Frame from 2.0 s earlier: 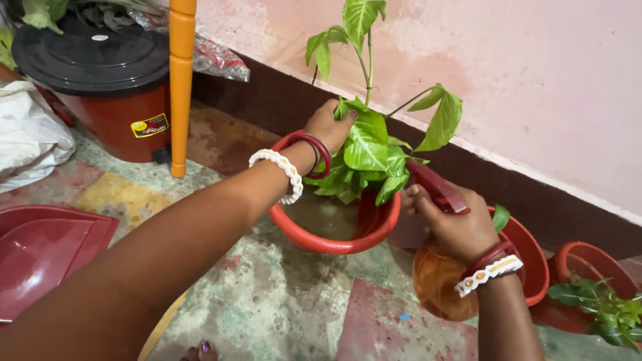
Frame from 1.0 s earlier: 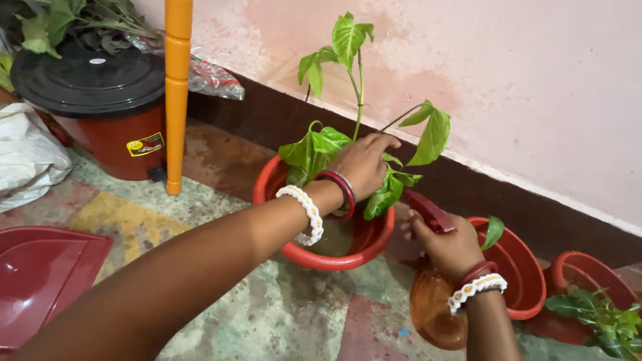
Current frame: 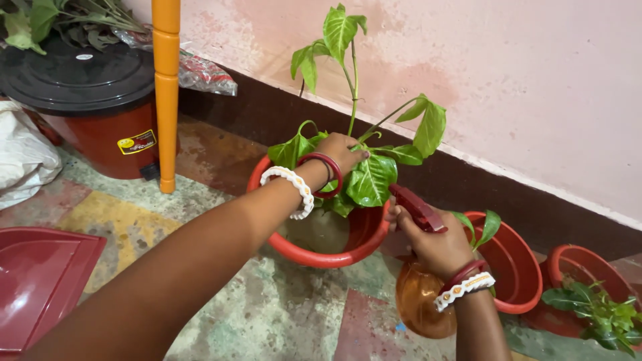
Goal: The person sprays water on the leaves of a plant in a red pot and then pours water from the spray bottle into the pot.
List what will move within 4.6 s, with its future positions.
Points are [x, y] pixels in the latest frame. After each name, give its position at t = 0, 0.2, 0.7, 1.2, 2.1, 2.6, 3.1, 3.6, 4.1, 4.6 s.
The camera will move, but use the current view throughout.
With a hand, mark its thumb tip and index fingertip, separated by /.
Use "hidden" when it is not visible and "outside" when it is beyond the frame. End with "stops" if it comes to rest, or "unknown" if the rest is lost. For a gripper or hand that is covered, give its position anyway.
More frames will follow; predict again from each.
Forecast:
amber spray bottle with dark red trigger head: [423, 280] [421, 273] [422, 271] [433, 273] [427, 276] [417, 275] [416, 276] [411, 272] [410, 274] [401, 280]
left hand: [368, 156]/[359, 152] [367, 150]/[356, 146] [363, 147]/[354, 147] [360, 143]/[352, 143] [362, 140]/[356, 146] [363, 142]/[365, 145] [361, 137]/[365, 142] [361, 136]/[362, 143] [357, 136]/[359, 143] [352, 142]/[356, 144]
right hand: [399, 214]/[393, 214] [403, 206]/[399, 208] [402, 204]/[401, 207] [414, 203]/[407, 209] [404, 208]/[395, 214] [393, 210]/[385, 204] [388, 210]/[382, 207] [390, 207]/[385, 195] [397, 202]/[392, 204] [384, 211]/[378, 211]

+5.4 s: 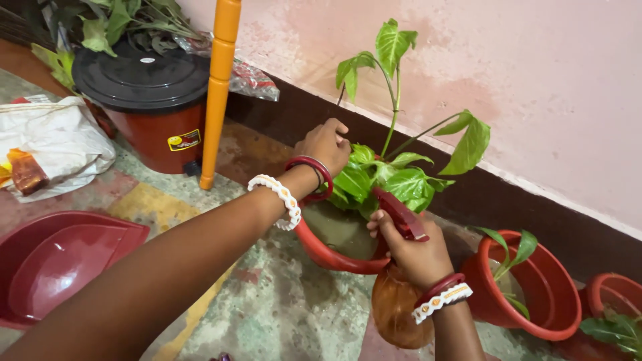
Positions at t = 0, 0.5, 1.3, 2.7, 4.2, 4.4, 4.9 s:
amber spray bottle with dark red trigger head: [400, 286] [396, 286] [410, 290] [412, 291] [412, 280] [416, 272] [428, 259]
left hand: [345, 144]/[340, 128] [344, 140]/[327, 140] [336, 146]/[339, 156] [370, 152]/[360, 152] [353, 142]/[347, 143] [348, 139]/[342, 140] [377, 194]/[377, 193]
right hand: [379, 215]/[374, 217] [377, 215]/[369, 221] [398, 220]/[391, 218] [402, 221]/[396, 219] [397, 214]/[390, 218] [398, 207]/[393, 210] [410, 189]/[404, 189]

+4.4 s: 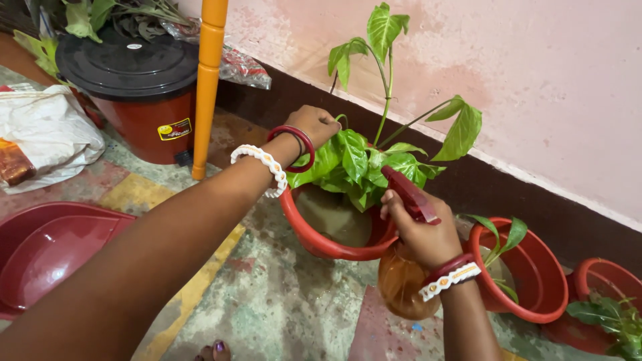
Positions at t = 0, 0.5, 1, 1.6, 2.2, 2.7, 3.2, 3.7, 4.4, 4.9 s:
amber spray bottle with dark red trigger head: [407, 261] [419, 247] [426, 244] [452, 242] [478, 239] [459, 247] [441, 254] [438, 259] [439, 254] [443, 260]
left hand: [339, 128]/[333, 130] [369, 183]/[369, 182] [362, 158]/[352, 149] [362, 160]/[357, 158] [363, 163]/[355, 161] [359, 161]/[352, 158] [359, 157]/[352, 157] [358, 155]/[352, 155] [355, 151]/[348, 152] [355, 150]/[347, 154]
right hand: [390, 196]/[385, 199] [401, 177]/[396, 178] [404, 169]/[396, 176] [400, 167]/[394, 179] [402, 179]/[410, 189] [394, 181]/[384, 161] [385, 189]/[384, 190] [383, 196]/[384, 201] [384, 190]/[391, 191] [385, 199]/[390, 204]

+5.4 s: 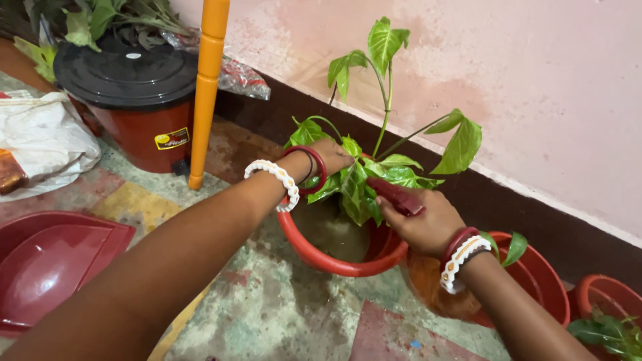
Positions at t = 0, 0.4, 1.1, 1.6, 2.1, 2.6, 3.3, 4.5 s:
amber spray bottle with dark red trigger head: [429, 269] [428, 269] [421, 270] [427, 234] [443, 202] [440, 202] [486, 216] [502, 260]
left hand: [353, 161]/[346, 164] [351, 159]/[344, 166] [350, 155]/[340, 166] [331, 154]/[336, 154] [343, 151]/[339, 148] [357, 144]/[341, 145] [355, 144]/[341, 148] [357, 156]/[355, 142]
right hand: [380, 204]/[384, 206] [378, 205]/[381, 207] [374, 201]/[379, 216] [379, 155]/[377, 166] [375, 143]/[367, 138] [383, 149]/[374, 143] [409, 164]/[422, 176] [449, 199]/[440, 171]

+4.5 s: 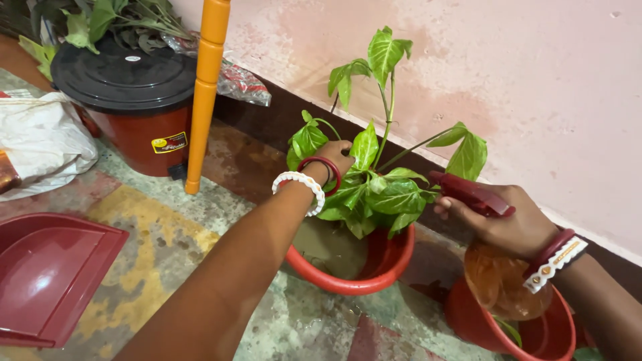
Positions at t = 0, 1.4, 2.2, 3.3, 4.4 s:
amber spray bottle with dark red trigger head: [499, 268] [491, 270] [481, 270] [460, 241] [424, 200]
left hand: [353, 160]/[351, 147] [352, 173]/[342, 168] [350, 174]/[341, 172] [331, 185]/[324, 195] [319, 87]/[321, 96]
right hand: [446, 205]/[437, 177] [408, 216]/[402, 195] [401, 214]/[403, 199] [418, 168]/[408, 176] [387, 118]/[374, 108]

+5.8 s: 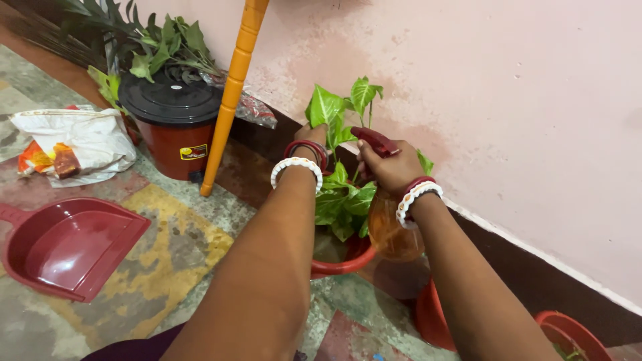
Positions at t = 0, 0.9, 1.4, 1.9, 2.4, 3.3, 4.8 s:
amber spray bottle with dark red trigger head: [391, 215] [383, 209] [380, 205] [381, 208] [375, 204] [384, 211] [381, 210]
left hand: [325, 124]/[325, 123] [329, 119]/[325, 120] [331, 120]/[330, 122] [338, 120]/[335, 125] [341, 120]/[339, 126] [341, 113]/[341, 113] [330, 120]/[313, 117]

